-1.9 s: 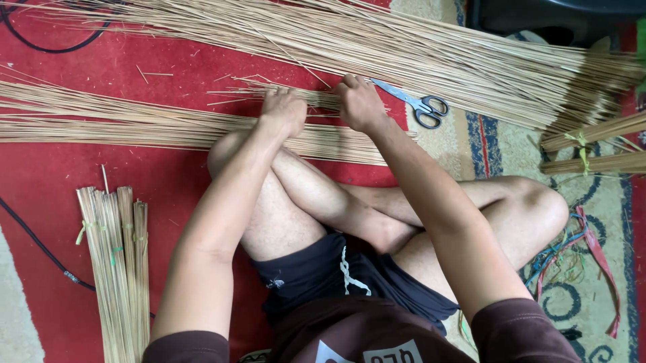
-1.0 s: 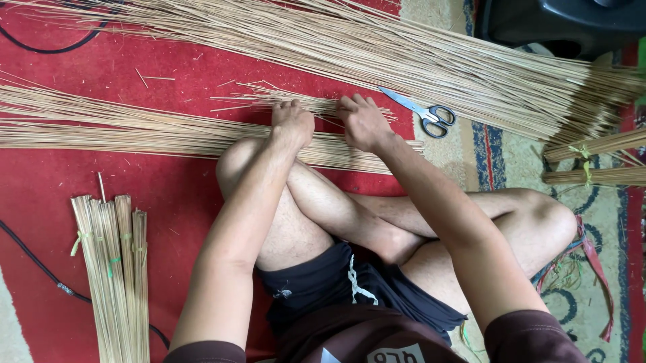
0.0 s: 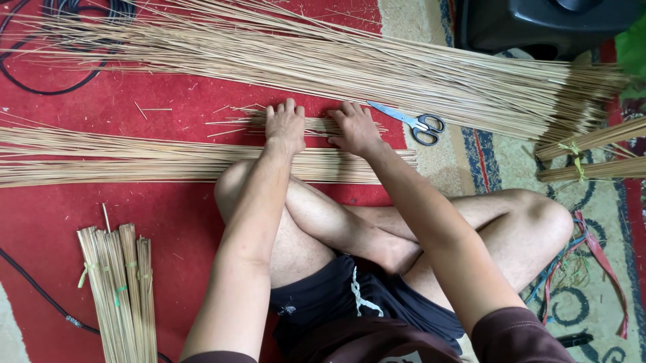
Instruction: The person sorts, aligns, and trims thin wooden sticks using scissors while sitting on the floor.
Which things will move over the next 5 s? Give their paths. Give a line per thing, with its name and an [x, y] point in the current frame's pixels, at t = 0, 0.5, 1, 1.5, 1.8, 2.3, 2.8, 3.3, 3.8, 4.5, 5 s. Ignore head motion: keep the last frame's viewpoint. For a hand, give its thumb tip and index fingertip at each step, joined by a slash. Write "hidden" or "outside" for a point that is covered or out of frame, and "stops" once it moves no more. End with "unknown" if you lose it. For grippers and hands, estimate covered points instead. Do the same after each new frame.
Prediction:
small pile of short stick offcuts: [311, 126] [321, 126] [309, 125] [309, 125] [303, 124] [294, 124] [300, 123] [304, 126] stops
short stick piece: [140, 110] [140, 110] [140, 110] [140, 110] [140, 110] [150, 107] [232, 104] hidden hidden hidden hidden
short stick piece: [156, 109] [156, 109] [156, 109] [156, 109] [156, 109] [156, 106] [237, 102] hidden hidden hidden hidden
left hand: [295, 142]/[299, 111] [288, 131]/[279, 101] [233, 116]/[213, 103] [222, 107]/[222, 99] [192, 121]/[177, 106] [173, 110]/[163, 109] [231, 103]/[232, 100] [234, 123]/[236, 104] [281, 95]/[285, 88] [333, 105]/[337, 96] [334, 101]/[339, 95]
right hand: [331, 144]/[331, 115] [390, 138]/[387, 121] [392, 131]/[389, 124] [371, 122]/[372, 115] [297, 124]/[297, 115] [282, 126]/[284, 117] [288, 118]/[289, 110] [288, 124]/[290, 116] [348, 100]/[354, 95] [395, 129]/[398, 119] [395, 117]/[398, 114]

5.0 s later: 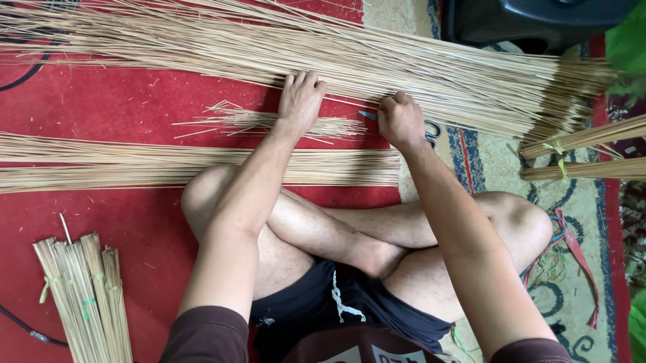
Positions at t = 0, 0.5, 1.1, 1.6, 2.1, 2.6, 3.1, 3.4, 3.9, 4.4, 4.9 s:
few long thin wooden sticks: [323, 98] [321, 98] [263, 142] [232, 148] [203, 150] [187, 152] [196, 149] [203, 150] [203, 151] [195, 142] [199, 151]
left hand: [314, 96]/[319, 90] [315, 105]/[319, 99] [332, 152]/[332, 147] [321, 155]/[320, 151] [329, 157]/[326, 153] [319, 154]/[317, 153] [317, 152]/[316, 151] [318, 153]/[317, 152] [316, 150]/[315, 149] stops
right hand: [379, 113]/[383, 110] [401, 122]/[401, 120] [397, 155]/[399, 152] [403, 160]/[405, 156] [410, 162]/[410, 160] [404, 160]/[402, 154] [404, 161]/[405, 157] [407, 161]/[407, 156] [404, 155]/[404, 150] [401, 154]/[399, 149] [401, 152]/[399, 148]

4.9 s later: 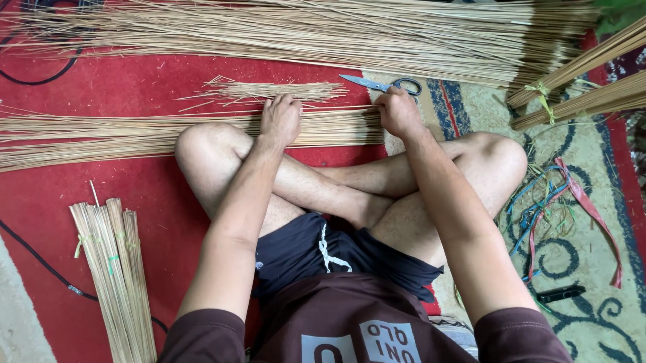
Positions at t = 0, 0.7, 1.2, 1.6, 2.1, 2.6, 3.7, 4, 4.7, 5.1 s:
few long thin wooden sticks: [197, 115] [189, 112] [192, 101] [196, 123] [200, 125] [201, 126] [202, 114] [221, 108] [222, 94] [246, 83]
left hand: [298, 116]/[297, 112] [299, 111]/[296, 106] [309, 101]/[305, 99] [309, 108]/[312, 114] [311, 105]/[318, 116] [316, 104]/[320, 116] [317, 101]/[319, 111] [334, 112]/[336, 117] [323, 106]/[327, 108] [316, 99]/[316, 95]
right hand: [378, 107]/[377, 104] [379, 102]/[375, 95] [403, 86]/[413, 71] [401, 87]/[412, 71] [405, 86]/[417, 73] [407, 84]/[418, 74] [415, 85]/[426, 79] [371, 104]/[372, 86] [369, 113]/[372, 105] [387, 108]/[388, 105]

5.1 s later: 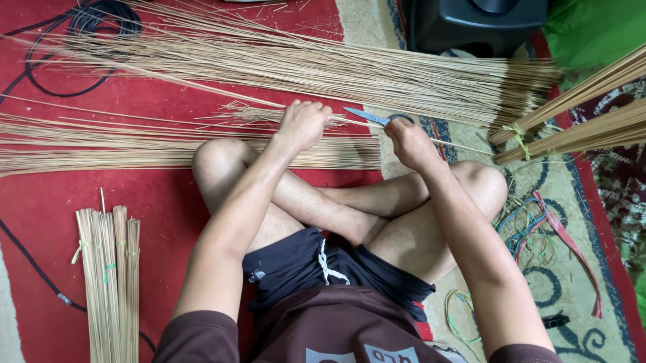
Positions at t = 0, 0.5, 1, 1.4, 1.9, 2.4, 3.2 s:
few long thin wooden sticks: [264, 103] [333, 110] [397, 133] [401, 156] [403, 182] [390, 206] [398, 194]
left hand: [325, 121]/[324, 118] [333, 113]/[329, 102] [340, 122]/[341, 123] [345, 137]/[343, 141] [341, 147]/[337, 153] [325, 147]/[324, 148] [290, 118]/[257, 97]
right hand: [388, 132]/[388, 130] [391, 124]/[393, 120] [376, 130]/[379, 132] [358, 145]/[361, 155] [350, 152]/[345, 162] [336, 157]/[330, 164] [337, 144]/[330, 152]

